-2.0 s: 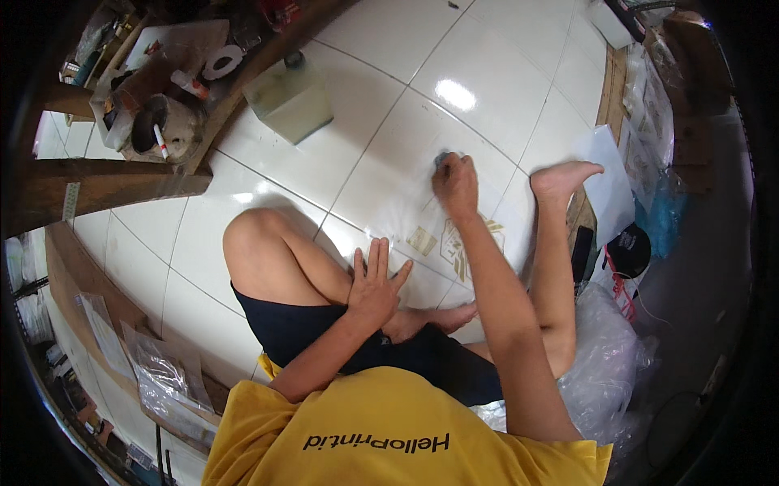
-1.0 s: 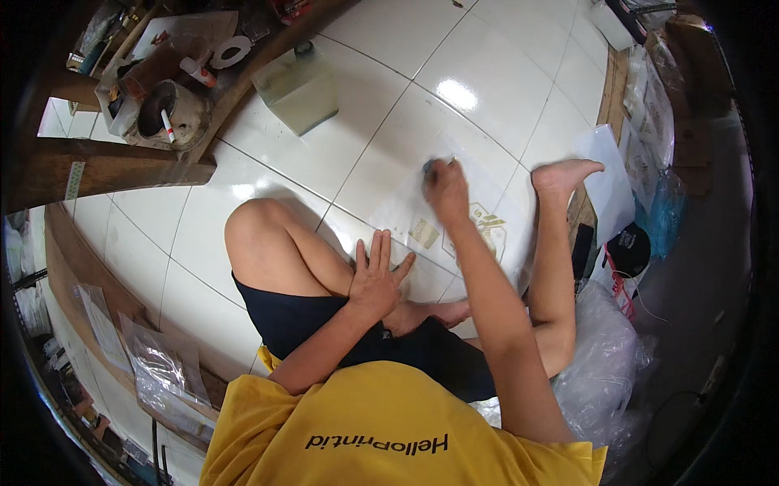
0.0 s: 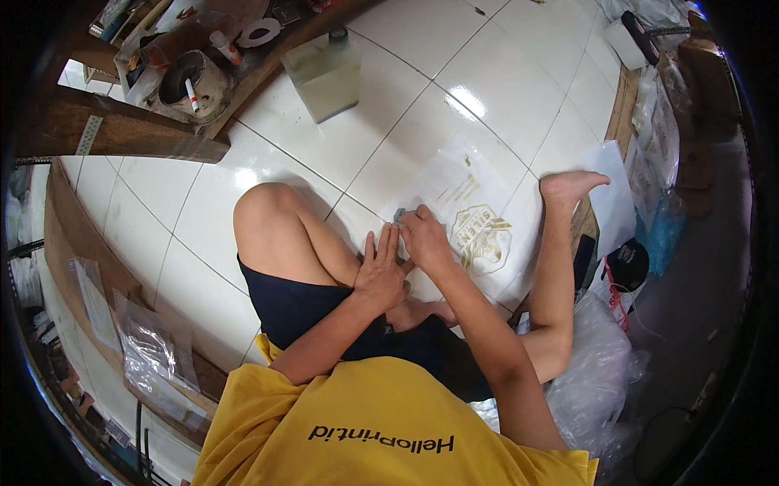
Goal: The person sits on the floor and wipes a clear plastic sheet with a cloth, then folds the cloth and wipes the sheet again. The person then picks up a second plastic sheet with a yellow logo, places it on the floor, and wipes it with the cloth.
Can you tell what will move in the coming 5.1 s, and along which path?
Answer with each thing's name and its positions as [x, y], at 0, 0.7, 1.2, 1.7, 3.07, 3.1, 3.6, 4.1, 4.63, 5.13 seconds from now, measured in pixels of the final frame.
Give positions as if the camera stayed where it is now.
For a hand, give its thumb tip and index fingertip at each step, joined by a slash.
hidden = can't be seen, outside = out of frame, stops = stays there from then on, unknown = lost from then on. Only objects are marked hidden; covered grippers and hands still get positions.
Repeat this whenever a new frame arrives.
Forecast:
small blue-grey cloth: [404, 215] [416, 222] [440, 196] [435, 190] [460, 172] [449, 179] [489, 156] [435, 225] [441, 215] [431, 236]
right hand: [407, 225]/[406, 219] [419, 231]/[417, 225] [443, 207]/[442, 204] [440, 202]/[440, 195] [465, 182]/[466, 178] [454, 193]/[455, 187] [496, 164]/[500, 164] [435, 238]/[437, 232] [433, 227]/[434, 219] [423, 245]/[421, 238]

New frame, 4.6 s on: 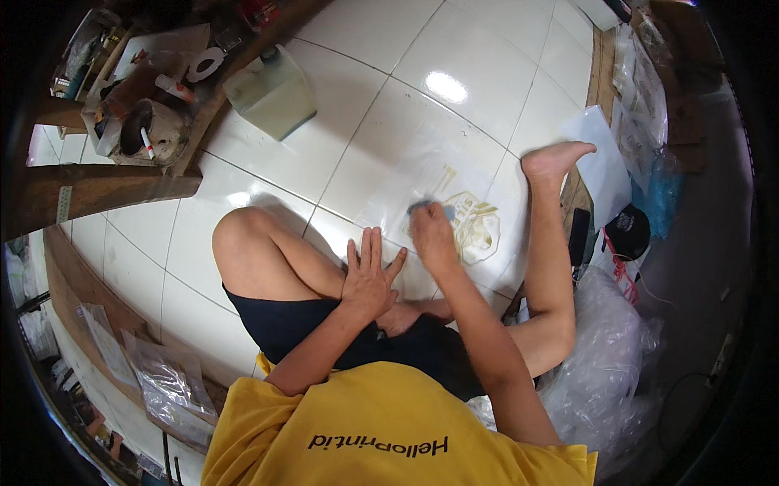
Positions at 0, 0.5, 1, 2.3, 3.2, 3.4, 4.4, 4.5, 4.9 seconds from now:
small blue-grey cloth: [424, 210] [416, 233] [424, 208] [442, 188] [427, 210] [453, 171] [425, 210] [435, 192] [443, 197]
right hand: [416, 224]/[417, 215] [409, 244]/[406, 236] [426, 218]/[424, 213] [438, 204]/[437, 200] [428, 223]/[427, 214] [454, 178]/[455, 173] [429, 214]/[430, 211] [437, 197]/[440, 194] [443, 201]/[447, 199]

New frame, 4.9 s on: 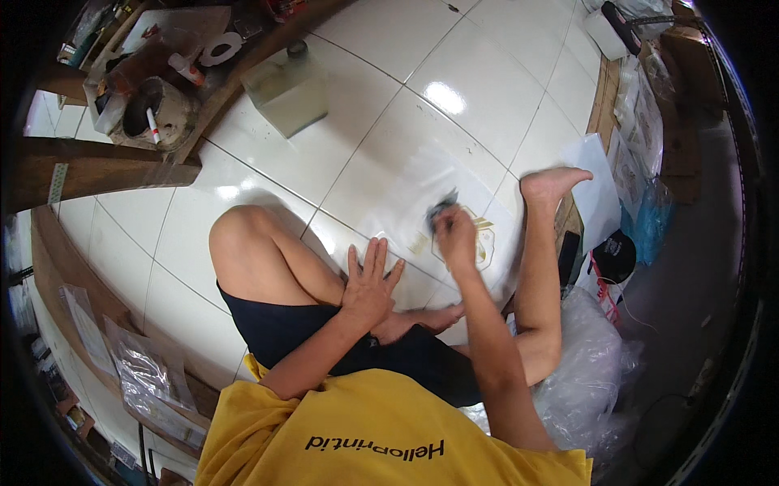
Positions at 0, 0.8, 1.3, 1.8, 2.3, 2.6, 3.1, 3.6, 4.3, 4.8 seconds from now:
small blue-grey cloth: [441, 210] [454, 194] [490, 192] [417, 251] [441, 212] [421, 241] [417, 245] [422, 241] [447, 206] [453, 204]
right hand: [440, 215]/[444, 213] [453, 199]/[456, 199] [490, 191]/[490, 197] [412, 261]/[412, 254] [442, 218]/[442, 216] [421, 247]/[421, 244] [421, 250]/[422, 249] [425, 246]/[424, 244] [448, 215]/[447, 211] [449, 212]/[448, 209]

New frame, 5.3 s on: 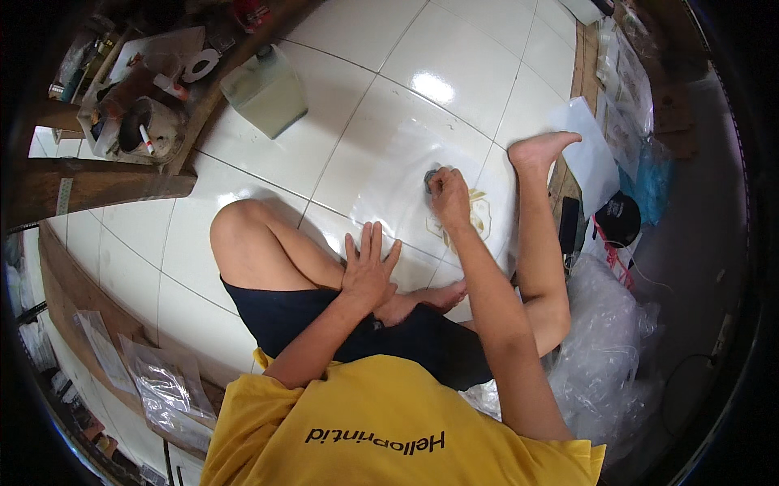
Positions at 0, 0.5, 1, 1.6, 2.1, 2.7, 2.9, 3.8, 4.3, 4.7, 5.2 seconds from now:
small blue-grey cloth: [435, 179] [430, 182] [432, 191] [439, 186] [408, 216] [429, 183] [406, 210] [427, 234] [421, 244] [399, 243] [408, 250]
right hand: [433, 188]/[433, 184] [430, 189]/[430, 184] [432, 197]/[434, 193] [442, 195]/[442, 191] [411, 220]/[413, 216] [442, 172]/[443, 168] [409, 222]/[411, 217] [448, 238]/[449, 231] [440, 243]/[437, 233] [419, 256]/[415, 252] [435, 254]/[430, 241]

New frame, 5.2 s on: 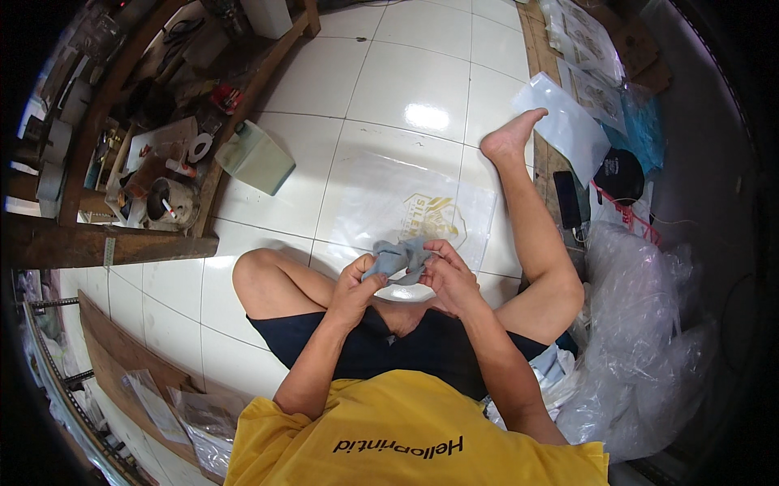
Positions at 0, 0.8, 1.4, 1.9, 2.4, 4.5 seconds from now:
small blue-grey cloth: [399, 259] [398, 278] [416, 267] [423, 258] [419, 249] [423, 273]
left hand: [383, 277]/[373, 280] [356, 290]/[367, 284] [404, 270]/[405, 249] [394, 268]/[395, 263] [378, 248]/[396, 250] [410, 297]/[418, 275]
right hand: [428, 258]/[421, 248] [427, 262]/[412, 252] [426, 266]/[411, 258] [437, 261]/[427, 252] [438, 263]/[437, 251] [438, 259]/[426, 248]

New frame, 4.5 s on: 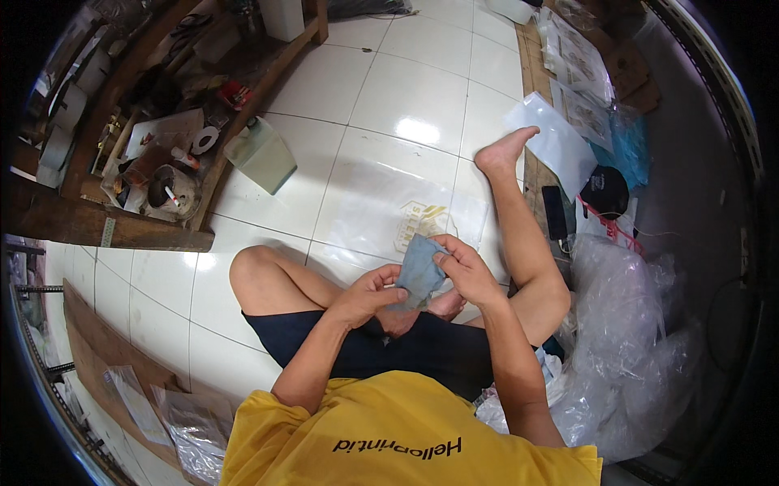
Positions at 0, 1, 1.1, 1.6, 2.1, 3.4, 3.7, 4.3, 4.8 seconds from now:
small blue-grey cloth: [420, 270] [396, 272] [403, 276] [412, 268] [397, 286] [403, 254] [411, 256] [422, 217] [413, 221]
translucent plastic jerrycan with dark cap: [260, 156] [260, 156] [260, 156] [260, 156] [260, 156] [260, 156] [265, 150] [348, 222] [354, 226]
left hand: [406, 293]/[414, 273] [391, 275]/[398, 246] [395, 277]/[397, 242] [384, 262]/[379, 248] [393, 267]/[401, 276] [251, 180]/[218, 171] [263, 163]/[242, 143] [364, 239]/[363, 193] [372, 246]/[394, 206]
right hand: [435, 256]/[423, 246] [409, 280]/[405, 262] [407, 273]/[406, 260] [415, 263]/[412, 262] [402, 283]/[399, 259] [409, 248]/[405, 243] [408, 252]/[411, 250] [424, 216]/[420, 209] [415, 226]/[406, 223]

